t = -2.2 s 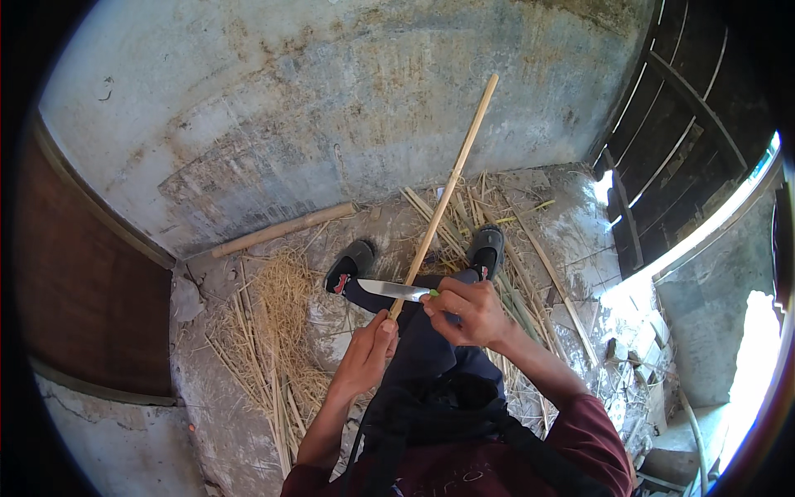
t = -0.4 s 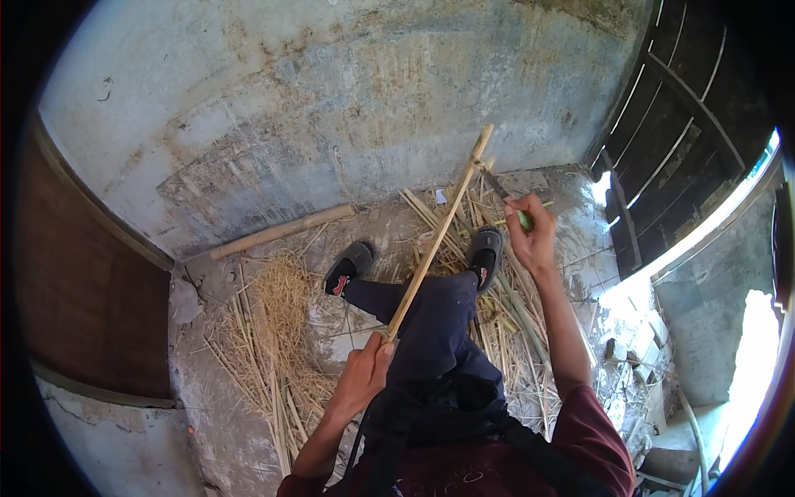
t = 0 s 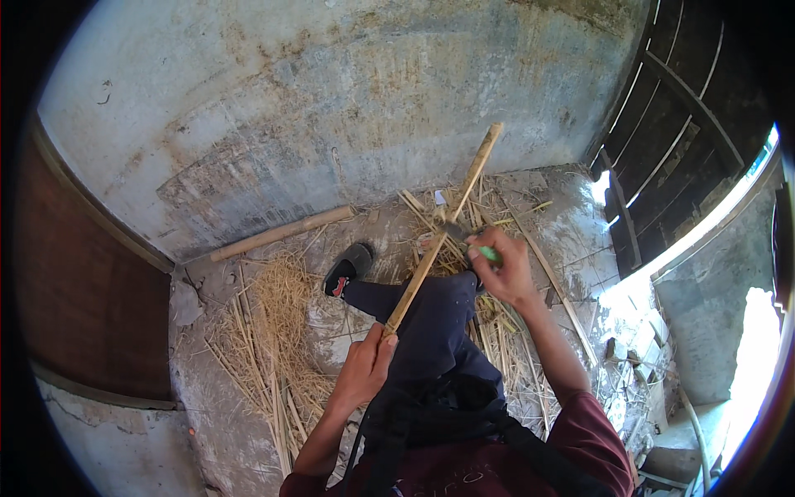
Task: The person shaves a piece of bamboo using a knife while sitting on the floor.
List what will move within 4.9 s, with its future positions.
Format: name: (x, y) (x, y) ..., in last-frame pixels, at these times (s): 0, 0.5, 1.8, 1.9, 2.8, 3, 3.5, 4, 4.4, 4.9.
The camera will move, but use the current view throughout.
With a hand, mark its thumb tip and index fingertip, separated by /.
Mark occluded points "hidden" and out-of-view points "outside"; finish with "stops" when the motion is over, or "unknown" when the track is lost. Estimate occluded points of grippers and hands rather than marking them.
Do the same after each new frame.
long flat bamboo strip: (434, 250) (414, 229) (430, 236) (432, 235) (447, 248) (439, 248) (432, 244) (454, 239) (457, 246) (451, 251)
knife with green handle: (470, 240) (517, 212) (472, 247) (464, 252) (442, 298) (451, 291) (438, 305) (443, 305) (447, 304) (444, 291)
left hand: (392, 337)/(385, 345) (385, 326)/(376, 337) (390, 317)/(390, 340) (395, 317)/(398, 342) (409, 311)/(421, 340) (410, 312)/(421, 335) (410, 314)/(421, 330) (424, 317)/(432, 337) (425, 322)/(428, 342) (417, 324)/(410, 349)
right hand: (473, 251)/(478, 245) (514, 226)/(519, 218) (477, 262)/(486, 243) (467, 269)/(475, 245) (441, 302)/(448, 299) (443, 305)/(449, 284) (437, 311)/(436, 281) (450, 301)/(443, 293) (448, 299)/(443, 292) (451, 290)/(440, 278)

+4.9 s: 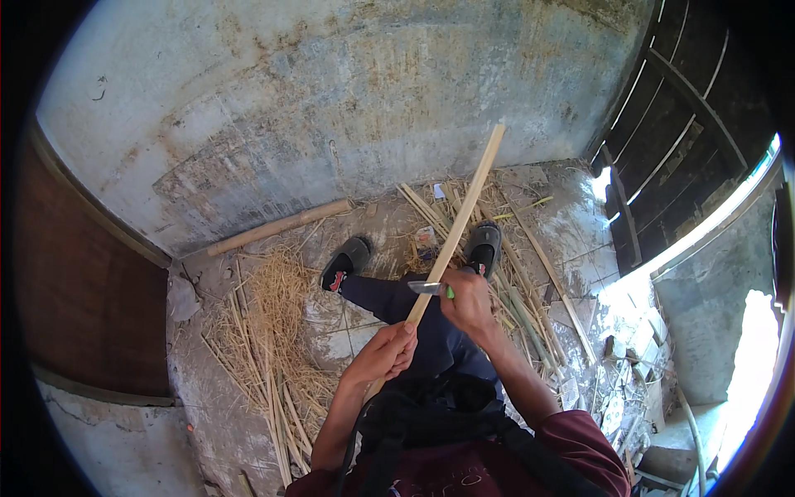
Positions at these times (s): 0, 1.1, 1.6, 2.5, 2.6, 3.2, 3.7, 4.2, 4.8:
long flat bamboo strip: (448, 248) (440, 257) (440, 252) (436, 256) (434, 253) (436, 266) (430, 268) (396, 279) (404, 253)
knife with green handle: (441, 290) (441, 277) (443, 268) (458, 247) (458, 243) (464, 236) (488, 196) (565, 202) (546, 291)
left hand: (413, 324)/(407, 349) (410, 336)/(404, 341) (409, 334)/(399, 339) (405, 339)/(394, 342) (402, 339)/(392, 342) (400, 345)/(392, 345) (397, 349)/(389, 348) (368, 352)/(365, 356) (379, 334)/(379, 343)
right hand: (448, 288)/(438, 276) (446, 275)/(441, 267) (445, 271)/(438, 259) (465, 248)/(465, 240) (468, 242)/(468, 237) (472, 242)/(465, 228) (497, 200)/(495, 195) (558, 199)/(555, 199) (538, 291)/(542, 293)

